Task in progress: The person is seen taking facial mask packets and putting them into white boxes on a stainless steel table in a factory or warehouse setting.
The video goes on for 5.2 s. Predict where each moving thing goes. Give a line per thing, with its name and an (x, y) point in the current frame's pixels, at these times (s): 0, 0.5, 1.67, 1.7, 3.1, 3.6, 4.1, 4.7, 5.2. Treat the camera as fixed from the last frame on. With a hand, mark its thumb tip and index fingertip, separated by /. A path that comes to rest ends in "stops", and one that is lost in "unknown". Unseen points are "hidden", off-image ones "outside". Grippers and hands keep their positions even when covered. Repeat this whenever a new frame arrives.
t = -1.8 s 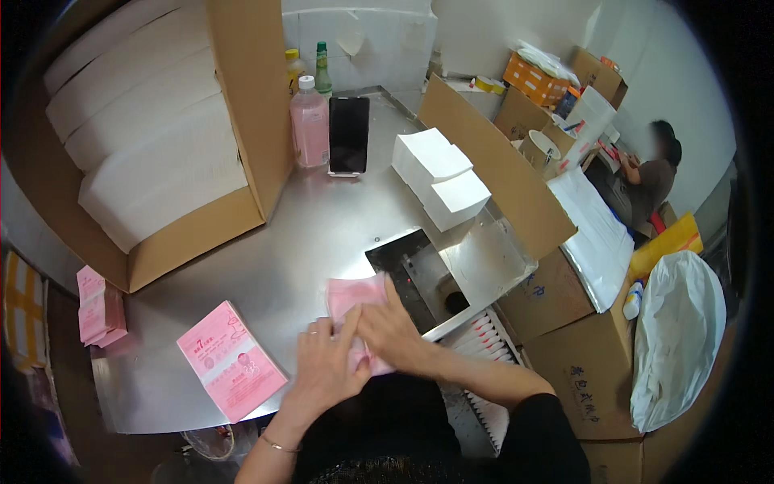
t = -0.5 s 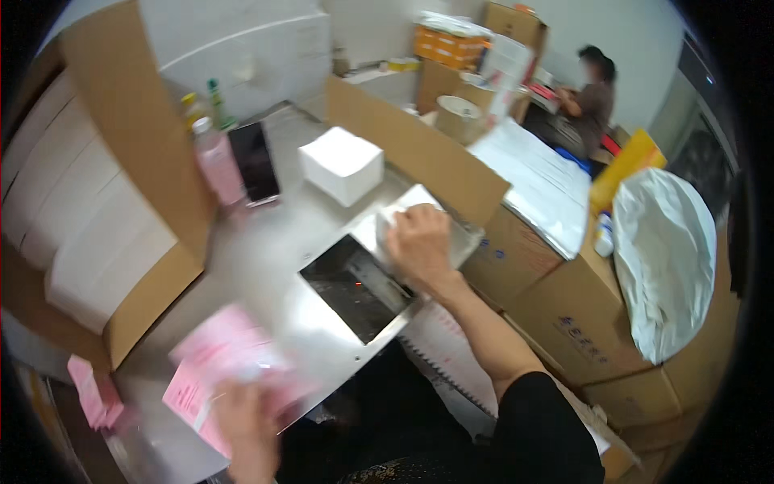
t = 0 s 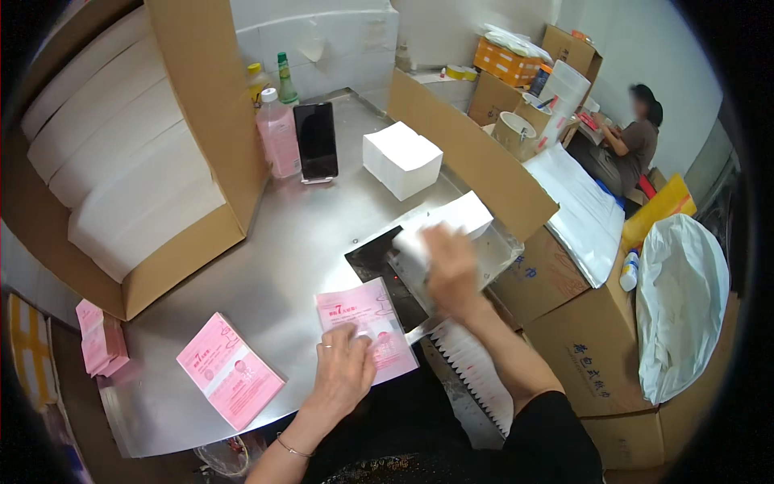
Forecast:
pink printed packet: (366, 330) (346, 331) (369, 329) (365, 330) (340, 313) (358, 320) (394, 294) hidden hidden
pink printed packet: (230, 370) (230, 370) (230, 370) (230, 370) (230, 370) (230, 370) (230, 370) (234, 356) (343, 332)
white folded sheets: (414, 242) (349, 318) hidden hidden hidden hidden hidden hidden hidden
left hand: (367, 360)/(362, 341) (358, 357)/(342, 318) (382, 362)/(352, 328) (384, 363)/(354, 329) (333, 346)/(333, 313) (349, 342)/(352, 310) (375, 354)/(383, 329) (246, 378)/(239, 368) (353, 344)/(347, 341)
right hand: (424, 272)/(420, 246) (384, 322)/(382, 313) (471, 225)/(473, 203) (461, 228)/(464, 210) (356, 310)/(356, 321) (371, 346)/(385, 353) (443, 233)/(446, 221) (457, 225)/(457, 218) (457, 224)/(459, 220)

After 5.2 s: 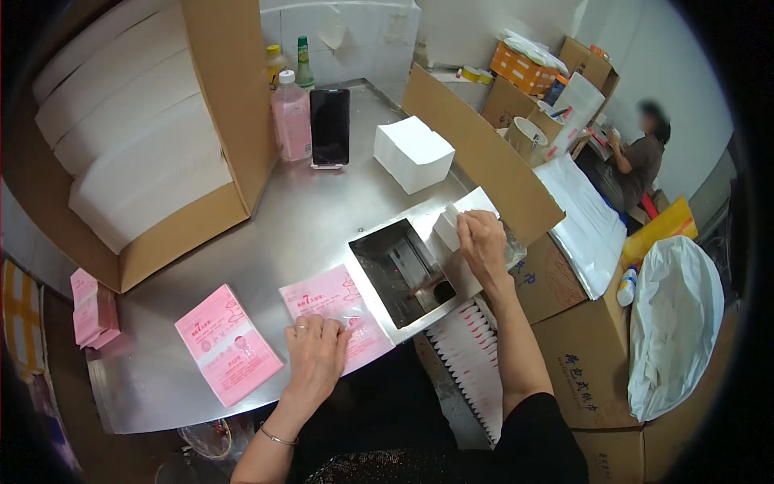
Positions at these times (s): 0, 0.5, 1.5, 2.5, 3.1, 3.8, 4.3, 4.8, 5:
pink printed packet: (337, 321) (344, 322) (347, 320) (391, 277) (430, 289) hidden hidden hidden hidden
pink printed packet: (229, 344) (229, 344) (229, 344) (229, 344) (334, 323) (341, 302) (351, 310) (356, 307) (352, 270)
white folded sheets: hidden hidden hidden hidden hidden hidden (451, 226) (353, 342) hidden
left hand: (345, 334)/(340, 330) (355, 340)/(350, 333) (360, 339)/(332, 314) (295, 385)/(300, 373) (333, 344)/(332, 337) (360, 342)/(342, 302) (367, 338)/(340, 315) (353, 350)/(343, 307) (357, 356)/(354, 307)
right hand: (458, 222)/(460, 218) (466, 226)/(463, 209) (456, 229)/(459, 223) (407, 276)/(406, 271) (462, 228)/(463, 226) (348, 329)/(341, 315) (456, 232)/(459, 230) (360, 353)/(348, 336) (356, 291)/(355, 279)

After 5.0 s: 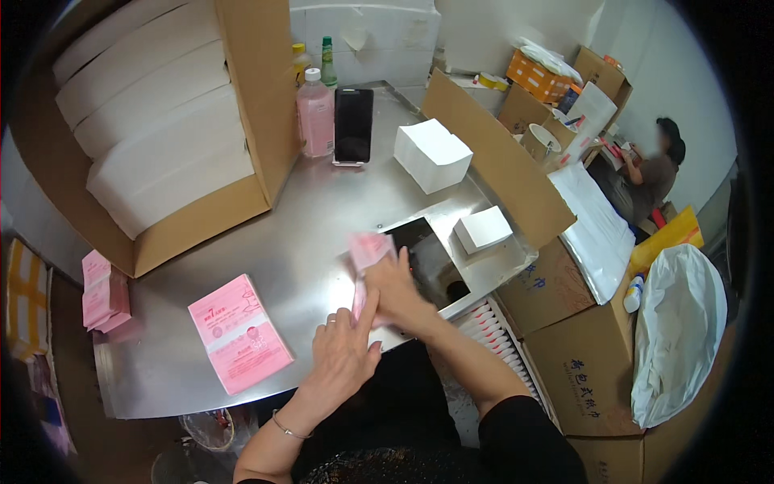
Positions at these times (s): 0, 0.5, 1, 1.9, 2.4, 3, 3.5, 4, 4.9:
pink printed packet: (371, 266) (441, 290) hidden hidden hidden hidden hidden hidden hidden
pink printed packet: (239, 333) (241, 328) (365, 316) (375, 305) (374, 270) (436, 272) hidden hidden hidden
pink printed packet: hidden hidden (241, 334) (241, 334) (241, 334) (241, 325) (356, 313) (371, 309) (350, 315)
white folded sheets: hidden (471, 231) (376, 306) hidden hidden hidden hidden hidden hidden
left hand: (372, 350)/(373, 300) (244, 355)/(239, 342) (369, 348)/(362, 313) (379, 337)/(358, 310) (368, 348)/(366, 299) (240, 357)/(240, 343) (367, 334)/(360, 329) (373, 345)/(356, 304) (367, 335)/(353, 301)
right hand: (373, 287)/(372, 276) (472, 242)/(475, 234) (406, 322)/(397, 304) (484, 243)/(482, 227) (373, 288)/(374, 279) (470, 245)/(476, 239) (477, 241)/(478, 235) (376, 331)/(367, 314) (380, 292)/(374, 281)

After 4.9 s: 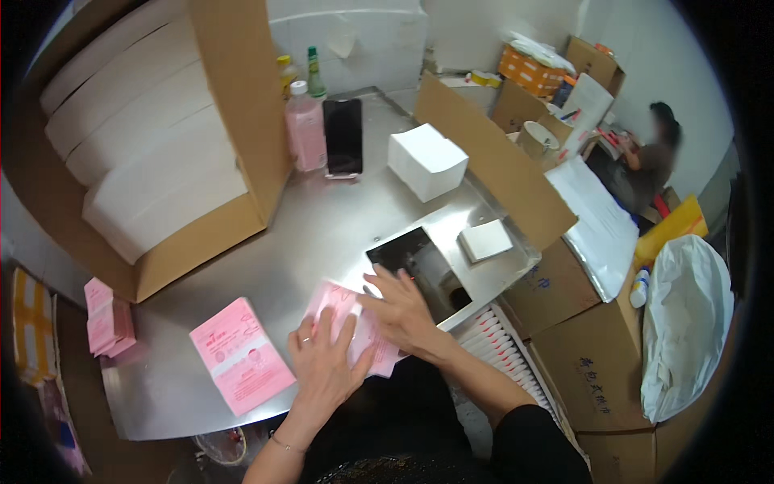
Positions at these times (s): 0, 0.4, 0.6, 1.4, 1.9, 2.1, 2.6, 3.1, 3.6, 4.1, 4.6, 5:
pink printed packet: (352, 329) (359, 321) (361, 321) (401, 276) (436, 280) hidden hidden hidden hidden hidden hidden hidden
pink printed packet: (242, 355) (242, 355) (242, 355) (242, 355) (252, 345) (354, 333) (327, 330) (356, 328) (343, 321) (354, 316) (364, 316) (406, 279)
stack of white folded sheets: (485, 241) (485, 241) (485, 241) (485, 241) (462, 262) (407, 283) hidden hidden hidden hidden hidden hidden
large stack of white folded sheets: (427, 162) (427, 162) (427, 162) (427, 162) (427, 162) (427, 162) (427, 162) (440, 180) (465, 226) (475, 227) stops
left hand: (370, 349)/(354, 316) (374, 346)/(347, 318) (373, 350)/(345, 329) (351, 385)/(362, 355) (260, 370)/(258, 360) (352, 363)/(351, 342) (355, 349)/(333, 316) (377, 352)/(363, 318) (359, 342)/(334, 317) (370, 347)/(343, 324) (367, 355)/(359, 310) (321, 389)/(326, 377)
right hand: (382, 304)/(375, 293) (473, 246)/(478, 249) (478, 250)/(479, 246) (401, 284)/(404, 284) (459, 280)/(457, 262) (423, 309)/(411, 290) (365, 299)/(353, 284) (413, 148)/(423, 158) (465, 213)/(468, 200) (478, 245)/(478, 237) (365, 334)/(353, 315) (419, 292)/(418, 288)

